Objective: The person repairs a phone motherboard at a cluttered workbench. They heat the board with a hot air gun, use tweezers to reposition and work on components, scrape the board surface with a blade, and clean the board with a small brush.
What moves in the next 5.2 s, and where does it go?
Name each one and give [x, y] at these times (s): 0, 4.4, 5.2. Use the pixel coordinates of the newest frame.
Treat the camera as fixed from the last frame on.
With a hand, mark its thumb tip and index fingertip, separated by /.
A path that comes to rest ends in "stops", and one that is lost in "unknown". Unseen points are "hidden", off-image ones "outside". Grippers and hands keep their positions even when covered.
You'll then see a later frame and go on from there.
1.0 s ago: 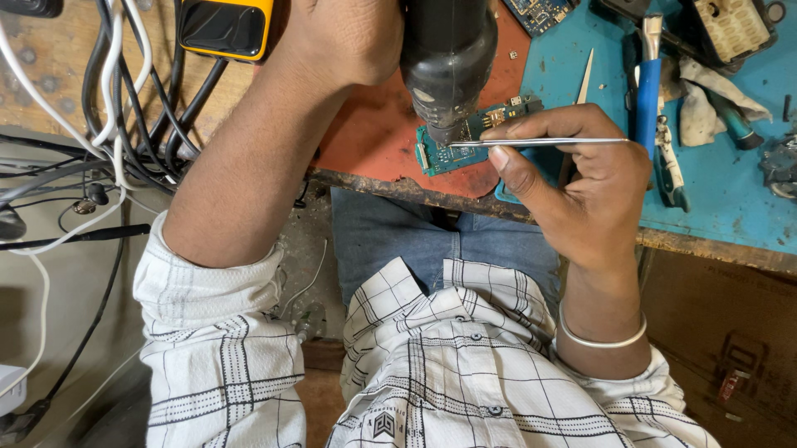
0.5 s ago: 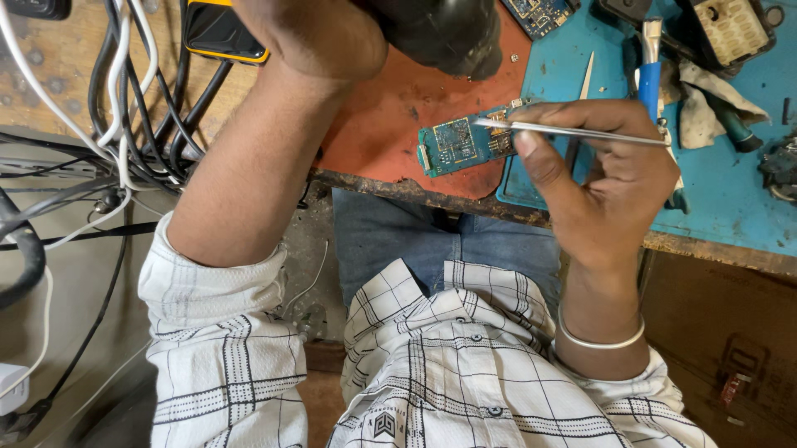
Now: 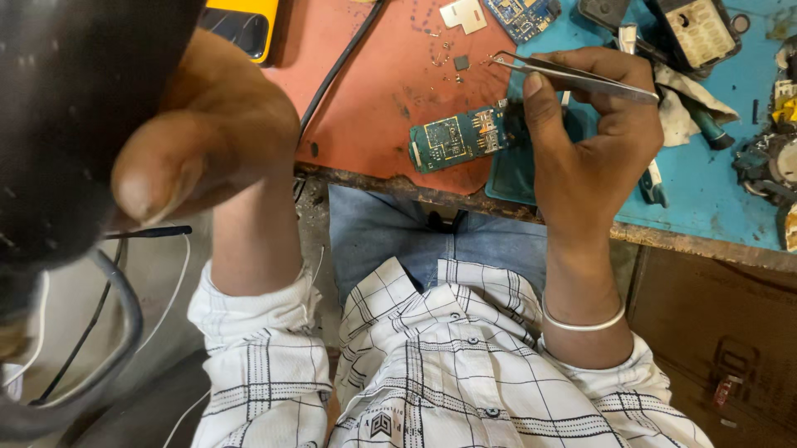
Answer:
curved metal tweezers: [575, 76] [630, 164] [532, 195]
right hand: [535, 77]/[566, 65] [612, 166]/[644, 150] [497, 179]/[525, 158]

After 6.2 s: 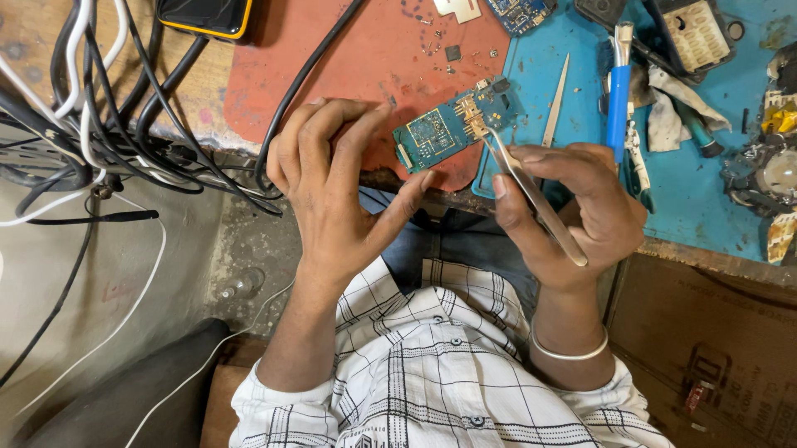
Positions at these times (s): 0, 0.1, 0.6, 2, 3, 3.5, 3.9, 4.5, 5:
curved metal tweezers: [536, 197] [535, 221] [500, 290] [709, 145] [701, 129] stops
squeezed white tube: [635, 159] [635, 159] [635, 159] [635, 159] [711, 141] [689, 149] [658, 165] stops
left hand: [430, 175]/[386, 120] [438, 202]/[395, 145] [467, 262]/[440, 247] [427, 175]/[402, 137] [423, 181]/[390, 151] [427, 176]/[393, 135] [430, 172]/[398, 136] [428, 173]/[398, 138] [433, 173]/[403, 141]
right hand: [501, 179]/[535, 164] [493, 204]/[528, 188] [489, 306]/[515, 306] [707, 190]/[708, 161] [726, 199]/[744, 174] [706, 209]/[730, 164] [643, 192]/[666, 175] [727, 232]/[737, 222] [697, 263]/[707, 254]

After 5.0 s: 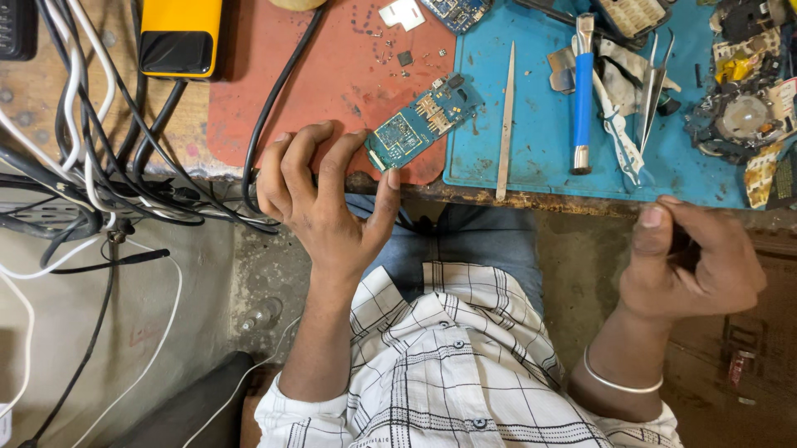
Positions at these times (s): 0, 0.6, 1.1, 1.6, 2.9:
left hand: [394, 166]/[361, 141] [440, 163]/[395, 134] [460, 175]/[404, 141] [442, 164]/[400, 133] [410, 350]/[435, 330]
right hand: [656, 211]/[667, 202] outside unknown

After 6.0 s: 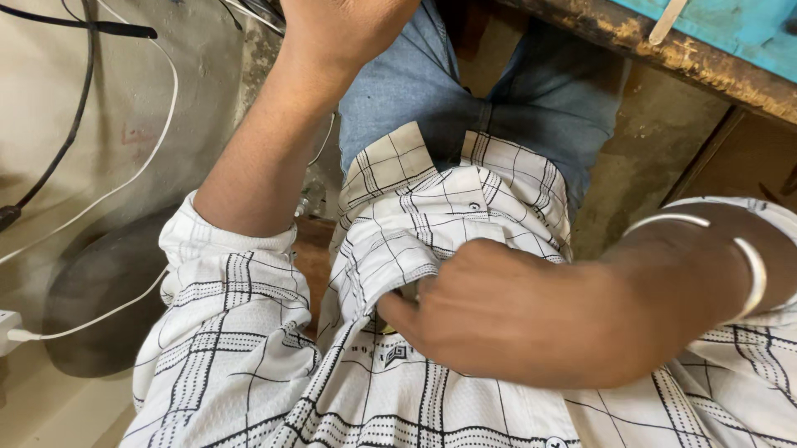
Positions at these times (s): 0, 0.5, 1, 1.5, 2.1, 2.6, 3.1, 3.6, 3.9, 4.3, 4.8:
right hand: [473, 327]/[412, 296] [429, 360]/[384, 302] [411, 333]/[393, 286] outside outside outside outside outside outside outside outside

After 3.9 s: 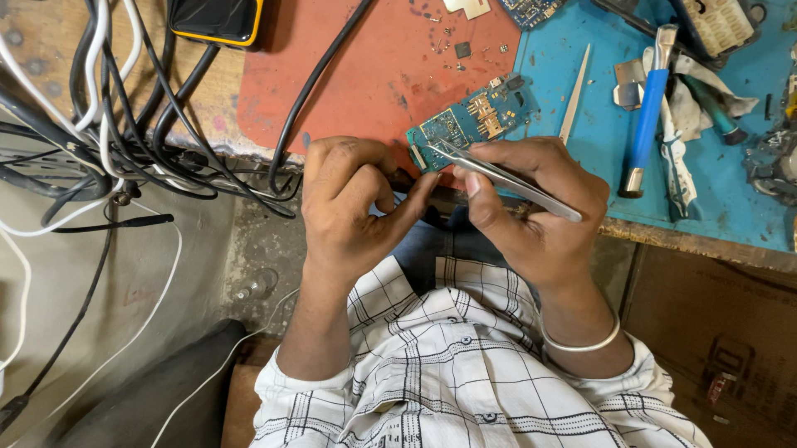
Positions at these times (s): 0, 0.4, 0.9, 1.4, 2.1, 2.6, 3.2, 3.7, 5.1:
curved metal tweezers: [508, 179] [502, 172] [495, 169] [496, 169] [510, 171] [502, 161] [504, 166] [528, 173] [508, 154]
left hand: [429, 173]/[382, 207] [430, 174]/[375, 211] [429, 173]/[372, 211] [426, 174]/[375, 210] [426, 175]/[371, 213] [426, 175]/[371, 213] [428, 171]/[396, 159] [393, 216]/[380, 220] [415, 128]/[392, 119]
right hand: [470, 178]/[484, 149] [464, 176]/[479, 148] [462, 176]/[475, 144] [459, 176]/[475, 149] [472, 173]/[487, 141] [465, 163]/[480, 142] [468, 167]/[482, 149] [494, 170]/[510, 145] [477, 156]/[492, 138]

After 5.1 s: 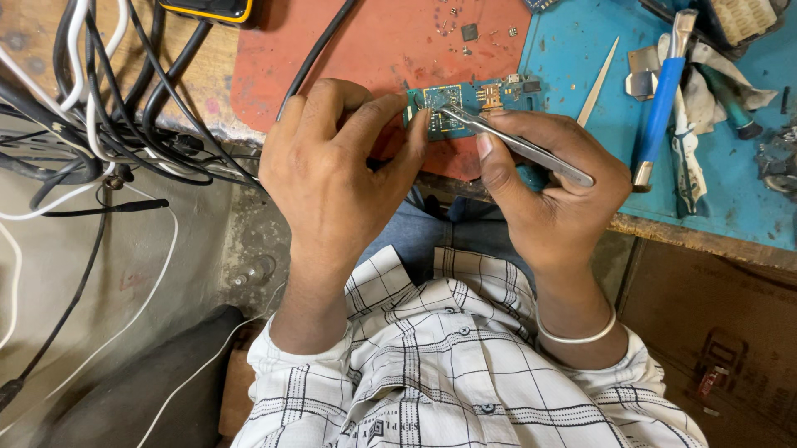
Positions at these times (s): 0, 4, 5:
curved metal tweezers: [517, 144] [676, 100] [552, 137]
green phone motherboard: [474, 106] [505, 101] [466, 125]
left hand: [419, 115]/[395, 104] outside [428, 155]/[407, 102]
right hand: [483, 145]/[500, 126] [657, 106]/[685, 62] [521, 111]/[530, 92]

